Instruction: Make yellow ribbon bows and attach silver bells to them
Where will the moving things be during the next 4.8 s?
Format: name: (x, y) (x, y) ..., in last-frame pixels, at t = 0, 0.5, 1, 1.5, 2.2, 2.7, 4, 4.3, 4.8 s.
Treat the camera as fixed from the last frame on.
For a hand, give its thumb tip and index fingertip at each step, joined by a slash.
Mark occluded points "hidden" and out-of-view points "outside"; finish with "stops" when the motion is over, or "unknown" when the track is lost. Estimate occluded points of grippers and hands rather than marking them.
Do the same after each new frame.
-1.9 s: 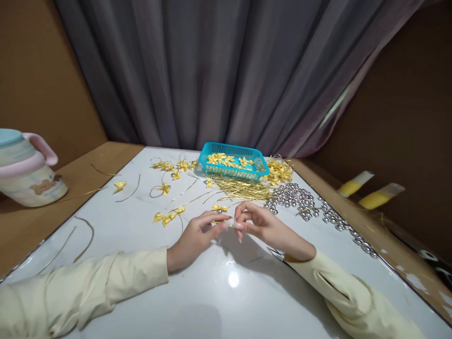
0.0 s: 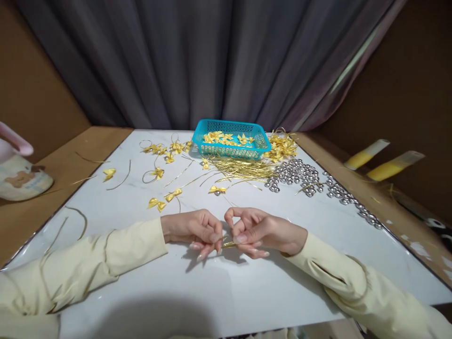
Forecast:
yellow ribbon bow with silver bell: (217, 190) (217, 190) (217, 190) (217, 190) (217, 190) (217, 190) (228, 184) (257, 178) (268, 186)
gold cord piece: (228, 245) (231, 247) (231, 248) (228, 253) (227, 258) (228, 227) (245, 201) (270, 197) (277, 201)
left hand: (221, 240)/(217, 250) (227, 253)/(222, 261) (226, 254)/(226, 262) (226, 256)/(218, 258) (230, 264)/(218, 262) (225, 230)/(226, 236) (228, 188)/(224, 189) (255, 179)/(256, 185) (261, 186)/(269, 195)
right hand: (240, 244)/(235, 227) (238, 246)/(235, 229) (236, 246)/(235, 230) (229, 248)/(228, 255) (232, 258)/(224, 262) (235, 230)/(227, 239) (255, 197)/(251, 209) (283, 191)/(275, 207) (291, 194)/(278, 210)

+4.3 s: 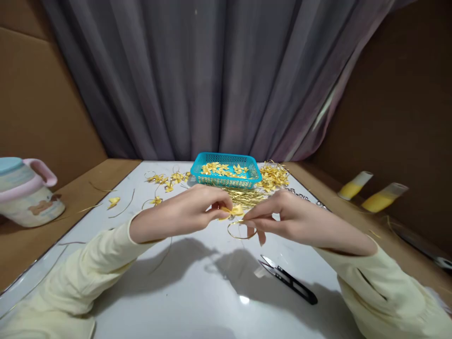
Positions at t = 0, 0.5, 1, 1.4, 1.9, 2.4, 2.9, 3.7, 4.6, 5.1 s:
yellow ribbon bow with silver bell: (233, 211) (241, 219) (240, 210) (239, 213) (237, 215) (239, 218) (239, 222) (241, 223) (239, 222) (239, 226)
gold cord piece: (237, 230) (240, 233) (236, 226) (236, 223) (239, 218) hidden hidden hidden hidden hidden
left hand: (228, 212)/(231, 217) (229, 219)/(239, 227) (226, 218)/(236, 226) (232, 217)/(236, 226) (237, 218)/(241, 221) (235, 222)/(243, 207) (238, 225)/(246, 212) (243, 225)/(245, 215) (238, 224)/(244, 207) (239, 229)/(246, 210)
right hand: (251, 224)/(246, 240) (257, 227)/(245, 242) (251, 217)/(239, 226) (252, 216)/(240, 228) (254, 217)/(240, 230) (254, 220)/(247, 232) (262, 221)/(253, 235) (259, 221)/(253, 236) (263, 226)/(247, 232) (265, 227)/(252, 234)

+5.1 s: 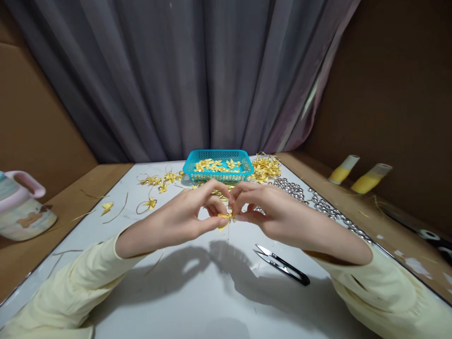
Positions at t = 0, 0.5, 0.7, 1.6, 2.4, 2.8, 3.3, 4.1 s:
yellow ribbon bow with silver bell: (227, 218) (226, 219) (226, 219) (226, 212) (225, 209) (225, 210) (217, 217) (209, 235)
sewing needle with thin thread: hidden hidden hidden hidden hidden hidden (226, 244) (241, 238)
left hand: (227, 220)/(234, 202) (227, 221)/(235, 204) (228, 222)/(235, 205) (231, 219)/(228, 207) (228, 216)/(223, 217) (227, 213)/(221, 221) (216, 220)/(214, 231) (208, 235)/(208, 241)
right hand: (254, 216)/(240, 224) (250, 217)/(241, 225) (250, 218)/(240, 225) (249, 211)/(239, 220) (251, 210)/(244, 219) (250, 210)/(239, 221) (231, 232)/(229, 218) (265, 243)/(261, 256)

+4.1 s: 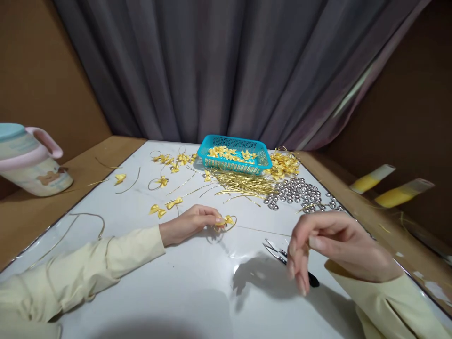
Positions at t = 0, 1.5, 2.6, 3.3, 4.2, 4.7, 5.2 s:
yellow ribbon bow with silver bell: (225, 222) (231, 228) (229, 229) (229, 228) (230, 228) (228, 231) (227, 231)
sewing needle with thin thread: (272, 233) (239, 230) (243, 231) hidden hidden hidden hidden
left hand: (224, 222)/(223, 228) (230, 230)/(226, 239) stops
right hand: (302, 243)/(296, 256) (244, 233)/(238, 227) (252, 227)/(243, 236) (238, 231)/(239, 217) (254, 234)/(246, 218) (239, 231)/(230, 229) (236, 229)/(231, 231)

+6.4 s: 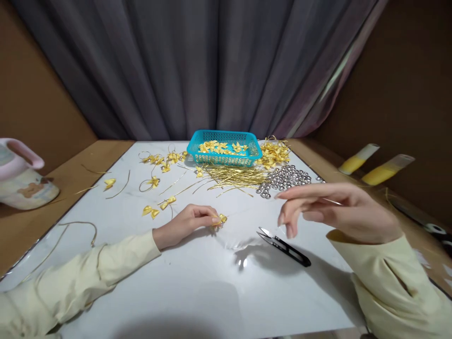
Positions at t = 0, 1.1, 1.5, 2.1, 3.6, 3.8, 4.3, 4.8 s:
gold cord piece: hidden hidden (226, 219) hidden (220, 230) (219, 230) (219, 233) (219, 234)
sewing needle with thin thread: hidden (254, 226) (239, 224) (258, 215) hidden hidden hidden hidden
right hand: (303, 212)/(275, 198) (286, 204)/(270, 211) (250, 231)/(230, 225) (264, 190)/(271, 206) (230, 217)/(229, 212) (228, 215)/(223, 214) (231, 219)/(220, 225) (226, 221)/(228, 223)

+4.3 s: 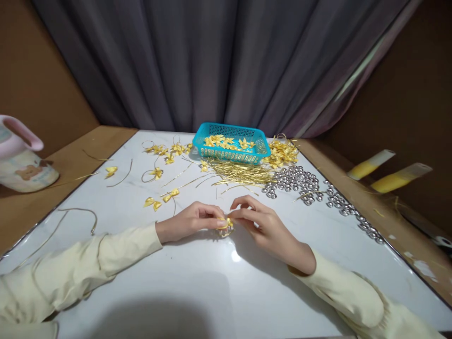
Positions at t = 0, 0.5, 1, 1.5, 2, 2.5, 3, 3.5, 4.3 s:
yellow ribbon bow with silver bell: (227, 225) (227, 227) (228, 228) (227, 226) (228, 229) (226, 222) (227, 220) (228, 221) (226, 216)
gold cord piece: (225, 232) (225, 232) (224, 234) (224, 233) (224, 235) hidden hidden hidden (229, 217)
sewing needle with thin thread: hidden hidden (233, 220) (234, 221) (229, 214) hidden hidden hidden (230, 237)
right hand: (239, 217)/(227, 223) (233, 219)/(234, 221) (233, 221)/(234, 220) (235, 223)/(235, 223) (234, 225)/(234, 229) (240, 234)/(234, 237) (235, 216)/(239, 226) (226, 227)/(240, 232) (242, 258)/(224, 268)

